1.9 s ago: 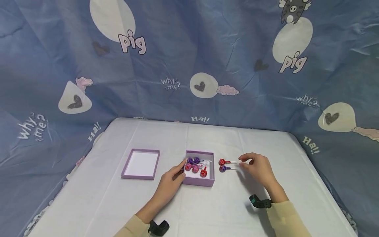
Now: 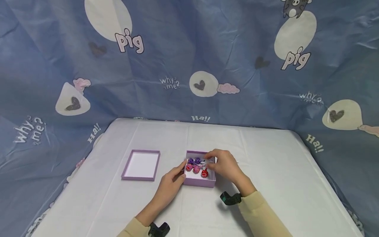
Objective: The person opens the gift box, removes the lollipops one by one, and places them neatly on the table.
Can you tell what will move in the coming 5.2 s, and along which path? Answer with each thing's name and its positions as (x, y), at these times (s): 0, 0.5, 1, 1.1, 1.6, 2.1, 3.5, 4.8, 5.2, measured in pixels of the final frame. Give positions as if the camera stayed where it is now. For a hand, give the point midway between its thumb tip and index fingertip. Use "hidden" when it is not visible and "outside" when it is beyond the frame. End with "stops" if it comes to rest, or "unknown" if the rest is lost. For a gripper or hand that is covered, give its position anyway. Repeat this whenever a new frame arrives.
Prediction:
pink lollipop: (197, 169) (197, 169) (197, 169) (197, 169) (197, 169) (197, 169) (198, 165) (203, 159) (207, 157)
right hand: (202, 162) (200, 164) (201, 166) (201, 167) (200, 167) (200, 165) (201, 162) (206, 157) (211, 156)

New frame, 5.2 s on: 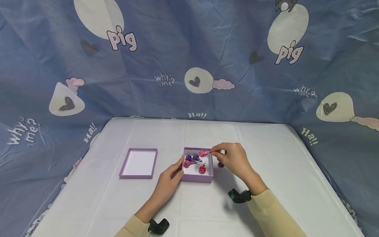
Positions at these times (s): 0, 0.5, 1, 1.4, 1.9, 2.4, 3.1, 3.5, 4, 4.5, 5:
pink lollipop: (203, 153) (210, 152) (217, 152) (221, 155) (222, 162) (223, 168) stops
right hand: (207, 153) (214, 153) (222, 153) (226, 156) (227, 163) (227, 168) (226, 171) stops

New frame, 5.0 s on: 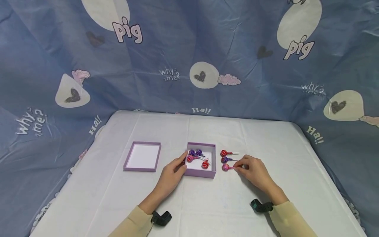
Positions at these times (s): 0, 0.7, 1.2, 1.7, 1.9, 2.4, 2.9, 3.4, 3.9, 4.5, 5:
right hand: (231, 168) (234, 165) (229, 158) (222, 152) (219, 151) (208, 150) (200, 157) (200, 162) (200, 165) stops

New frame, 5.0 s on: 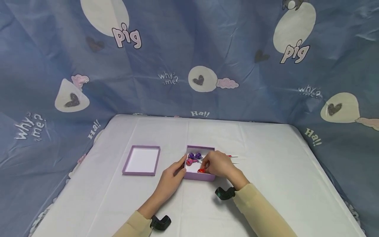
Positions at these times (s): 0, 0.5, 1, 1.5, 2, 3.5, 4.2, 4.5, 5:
red lollipop: (201, 170) (201, 170) (198, 164) (198, 160) (200, 159) (219, 161) (225, 168) (226, 171) (226, 177)
right hand: (200, 171) (200, 171) (197, 164) (196, 162) (199, 160) (217, 163) (224, 169) (226, 173) (226, 179)

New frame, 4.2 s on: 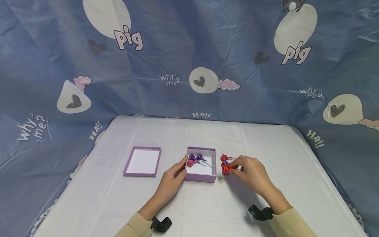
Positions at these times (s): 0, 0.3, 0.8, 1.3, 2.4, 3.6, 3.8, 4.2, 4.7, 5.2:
red lollipop: (226, 169) (227, 173) (228, 179) stops
right hand: (225, 170) (228, 174) (228, 181) (227, 183) (228, 182) (227, 166) (222, 163) (211, 157) (202, 160) (202, 162)

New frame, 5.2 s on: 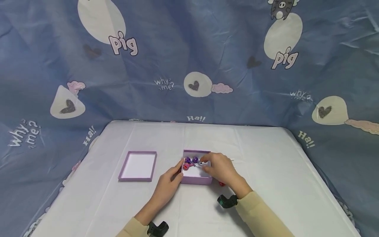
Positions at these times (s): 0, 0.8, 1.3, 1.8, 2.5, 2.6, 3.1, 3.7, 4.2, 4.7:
purple lollipop: (195, 160) (195, 160) (195, 161) (196, 164) (197, 163) (197, 163) (196, 159) (200, 154) (205, 150) (213, 151)
right hand: (197, 165) (196, 168) (196, 169) (196, 165) (197, 162) (197, 161) (197, 158) (201, 154) (208, 150) (216, 151)

